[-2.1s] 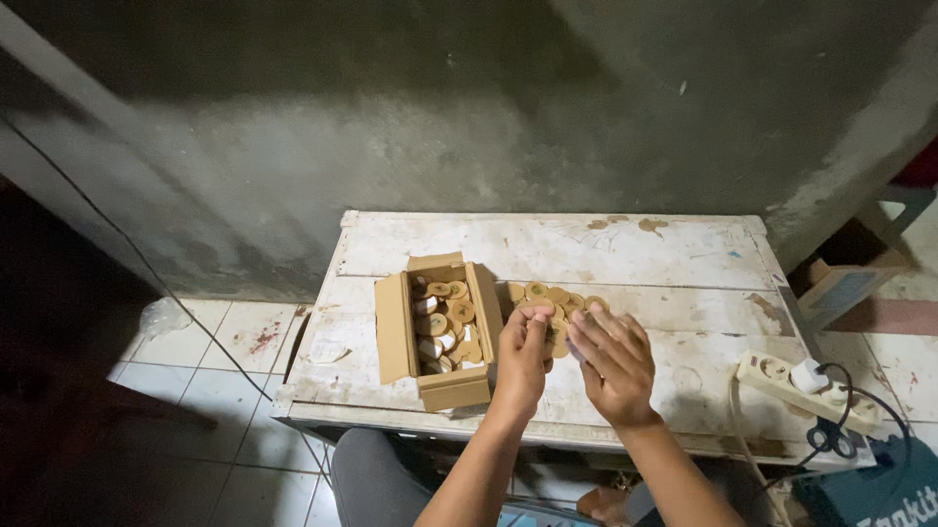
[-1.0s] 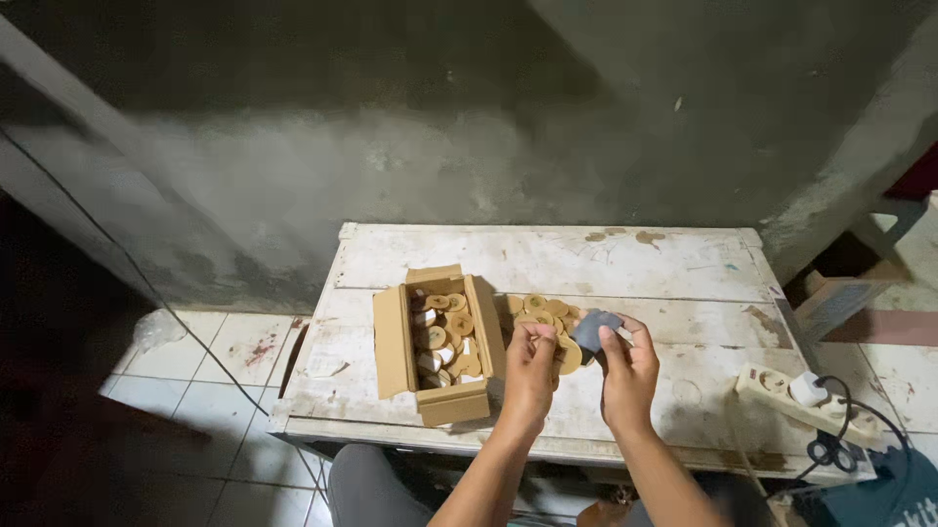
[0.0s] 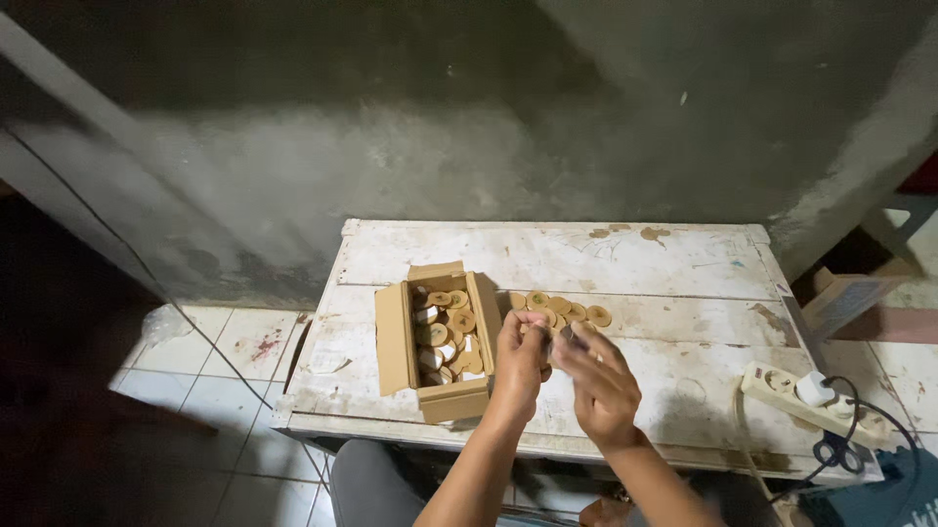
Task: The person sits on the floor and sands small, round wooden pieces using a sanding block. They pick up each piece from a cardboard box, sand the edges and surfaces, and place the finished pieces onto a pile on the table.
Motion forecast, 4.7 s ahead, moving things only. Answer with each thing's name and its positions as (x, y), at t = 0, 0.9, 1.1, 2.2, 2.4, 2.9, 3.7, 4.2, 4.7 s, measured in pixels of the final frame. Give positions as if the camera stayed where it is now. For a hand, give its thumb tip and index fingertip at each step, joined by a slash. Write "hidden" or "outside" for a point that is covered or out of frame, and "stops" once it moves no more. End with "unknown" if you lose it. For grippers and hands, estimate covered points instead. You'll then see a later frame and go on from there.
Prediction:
dark gray sandpaper piece: (572, 337) hidden hidden (598, 342) (585, 343) (574, 356) (581, 359) (581, 368) (580, 358)
right hand: (573, 360)/(556, 350) (573, 355)/(559, 344) (578, 350)/(561, 340) (623, 331)/(622, 324) (600, 342)/(609, 340) (569, 376)/(563, 362) (563, 384)/(550, 372) (579, 380)/(571, 363) (570, 384)/(556, 366)

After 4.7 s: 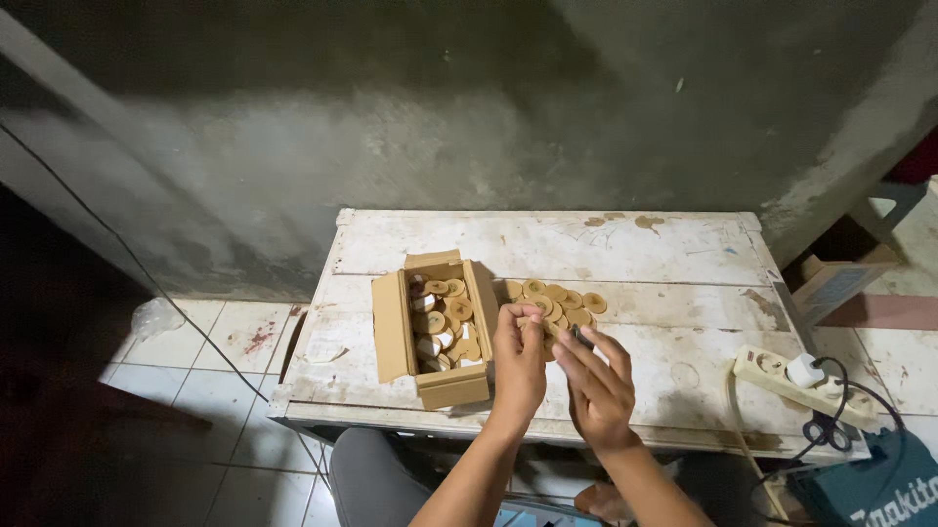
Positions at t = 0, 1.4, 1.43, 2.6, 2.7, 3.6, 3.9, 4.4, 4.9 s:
left hand: (531, 317)/(541, 316) (528, 317)/(541, 305) (527, 316)/(540, 304) (546, 323)/(552, 335) (544, 323)/(549, 335) (538, 319)/(542, 335) (540, 321)/(540, 334) (557, 322)/(557, 331) (539, 324)/(545, 333)
right hand: (570, 365)/(555, 347) (553, 356)/(548, 340) (553, 363)/(544, 345) (586, 361)/(567, 347) (584, 360)/(564, 345) (575, 366)/(561, 355) (599, 340)/(595, 319) (576, 357)/(570, 347) (572, 373)/(557, 356)

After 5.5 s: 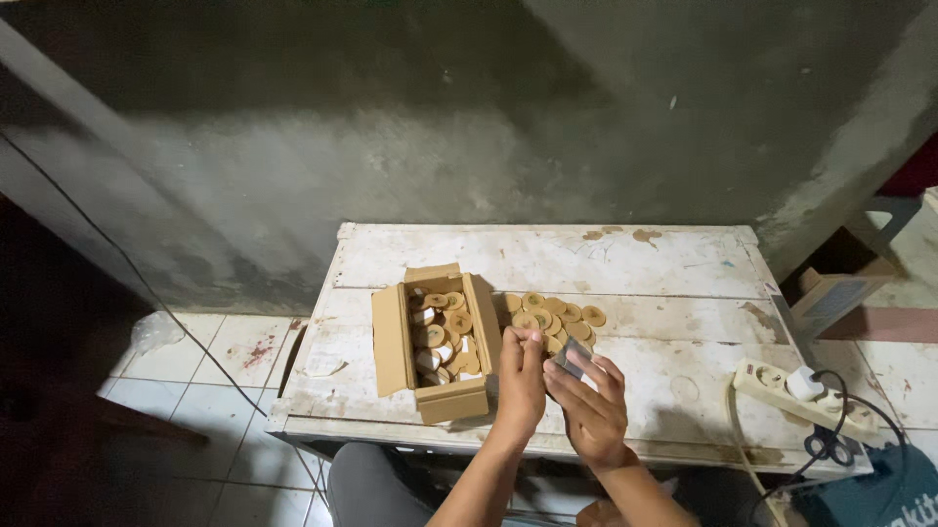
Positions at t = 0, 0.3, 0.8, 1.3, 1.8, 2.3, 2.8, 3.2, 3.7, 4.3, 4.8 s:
dark gray sandpaper piece: (573, 359) (571, 355) (573, 357) (572, 349) (571, 350) (567, 350) (564, 352) (575, 346) (580, 339) (577, 349) (576, 348)
left hand: (532, 336)/(537, 345) (532, 334)/(538, 345) (532, 336)/(540, 343) (536, 331)/(543, 340) (538, 328)/(549, 337) (541, 328)/(549, 347) (541, 328)/(552, 346) (546, 332)/(543, 355) (550, 333)/(550, 328) (535, 338)/(540, 346) (537, 336)/(541, 345)
right hand: (564, 386)/(549, 374) (560, 386)/(553, 375) (557, 387)/(549, 372) (565, 376)/(551, 363) (563, 385)/(548, 377) (565, 382)/(539, 373) (560, 386)/(542, 376) (572, 374)/(554, 367) (577, 348)/(562, 346) (574, 379)/(556, 363) (578, 373)/(560, 354)

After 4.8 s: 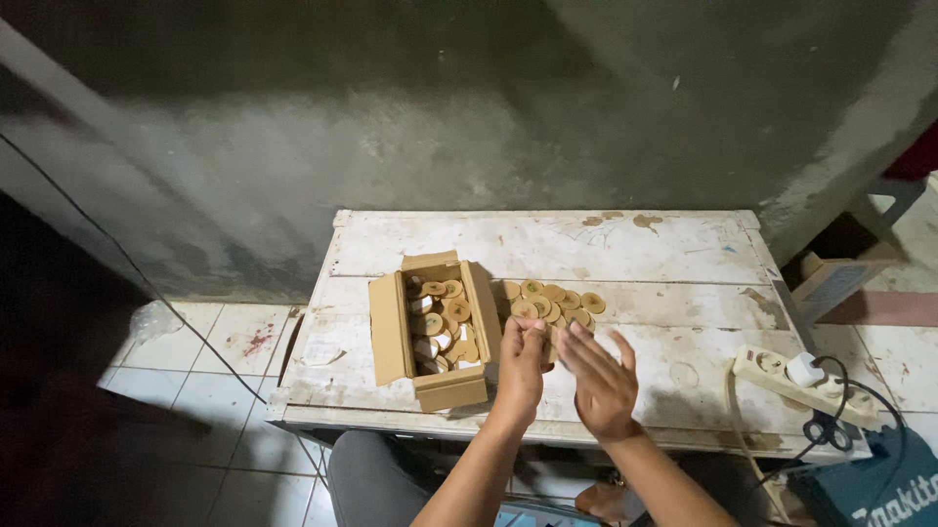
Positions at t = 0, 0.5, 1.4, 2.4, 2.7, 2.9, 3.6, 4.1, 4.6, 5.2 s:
dark gray sandpaper piece: (576, 337) (582, 335) hidden (596, 348) (586, 335) (575, 358) (577, 356) (578, 354) (603, 339) (593, 347)
left hand: (536, 324)/(540, 333) (545, 326)/(547, 334) (551, 328)/(554, 342) (547, 324)/(544, 338) (550, 325)/(557, 340) (547, 323)/(542, 351) (547, 326)/(543, 350) (552, 328)/(541, 355) (549, 328)/(536, 359) (544, 331)/(536, 344)
right hand: (579, 361)/(559, 343) (583, 360)/(559, 348) (584, 359)/(562, 351) (605, 349)/(594, 334) (580, 350)/(563, 347) (573, 389)/(552, 375) (583, 366)/(557, 357) (589, 364)/(561, 358) (612, 345)/(613, 323) (601, 359)/(581, 350)

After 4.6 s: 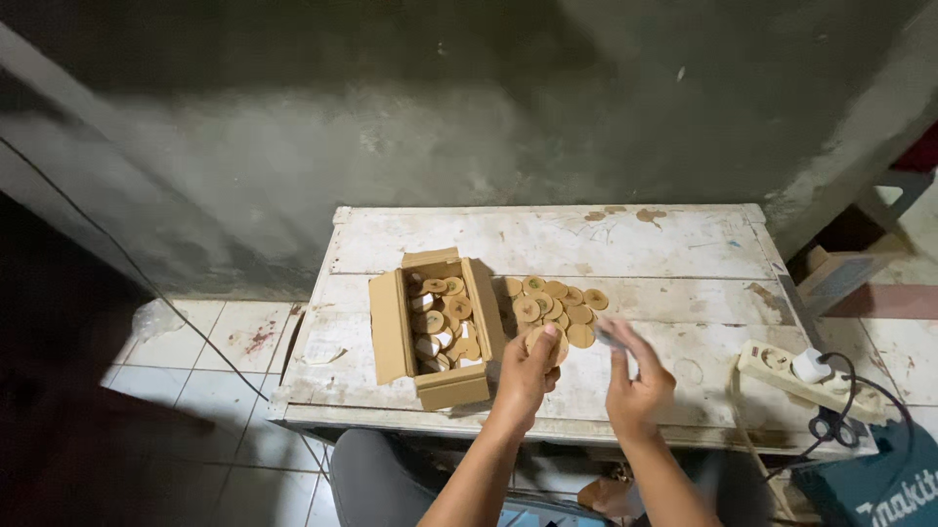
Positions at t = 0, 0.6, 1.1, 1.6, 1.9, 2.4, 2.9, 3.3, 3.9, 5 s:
dark gray sandpaper piece: (608, 337) (598, 346) (580, 352) (585, 345) (597, 344) (593, 350) (589, 357) (587, 347) (578, 348) (572, 354)
left hand: (552, 325)/(540, 356) (547, 328)/(540, 341) (550, 329)/(546, 343) (553, 332)/(549, 346) (560, 331)/(551, 362) (561, 333)/(550, 366) (559, 330)/(571, 344) (549, 331)/(558, 367) (542, 324)/(536, 359) (543, 326)/(540, 362)
right hand: (617, 343)/(619, 321) (605, 358)/(586, 349) (576, 370)/(563, 355) (580, 373)/(568, 364) (590, 370)/(576, 362) (581, 382)/(571, 370) (589, 383)/(566, 371) (584, 370)/(570, 362) (584, 375)/(560, 371) (574, 380)/(554, 369)

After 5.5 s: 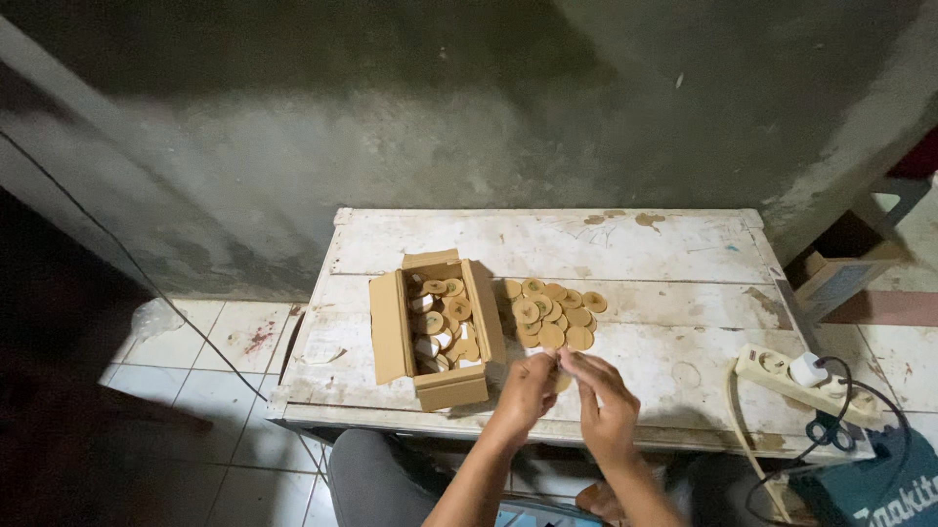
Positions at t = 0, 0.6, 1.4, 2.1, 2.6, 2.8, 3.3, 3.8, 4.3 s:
dark gray sandpaper piece: hidden hidden hidden hidden (574, 356) (569, 348) (567, 343) (570, 352) (564, 328)
round wooden disc: (555, 376) (534, 364) (531, 390) (583, 337) (580, 338) hidden hidden hidden hidden
round wooden disc: (456, 306) (456, 306) (456, 306) (456, 306) (456, 306) (456, 306) (453, 306) (455, 299) (536, 340)
left hand: (549, 348)/(542, 375) (525, 342)/(530, 367) (527, 375)/(517, 390) (529, 418)/(524, 422) (463, 343)/(466, 349) (424, 320)/(424, 321) (461, 306)/(452, 308) (471, 299)/(465, 298) (537, 350)/(540, 344)
right hand: (579, 374)/(563, 361) (571, 384)/(553, 370) (547, 388)/(543, 399) (589, 328)/(583, 326) (573, 343)/(570, 336) (570, 339)/(573, 320) (571, 349)/(571, 312) (569, 354)/(576, 326) (570, 336)/(573, 333)

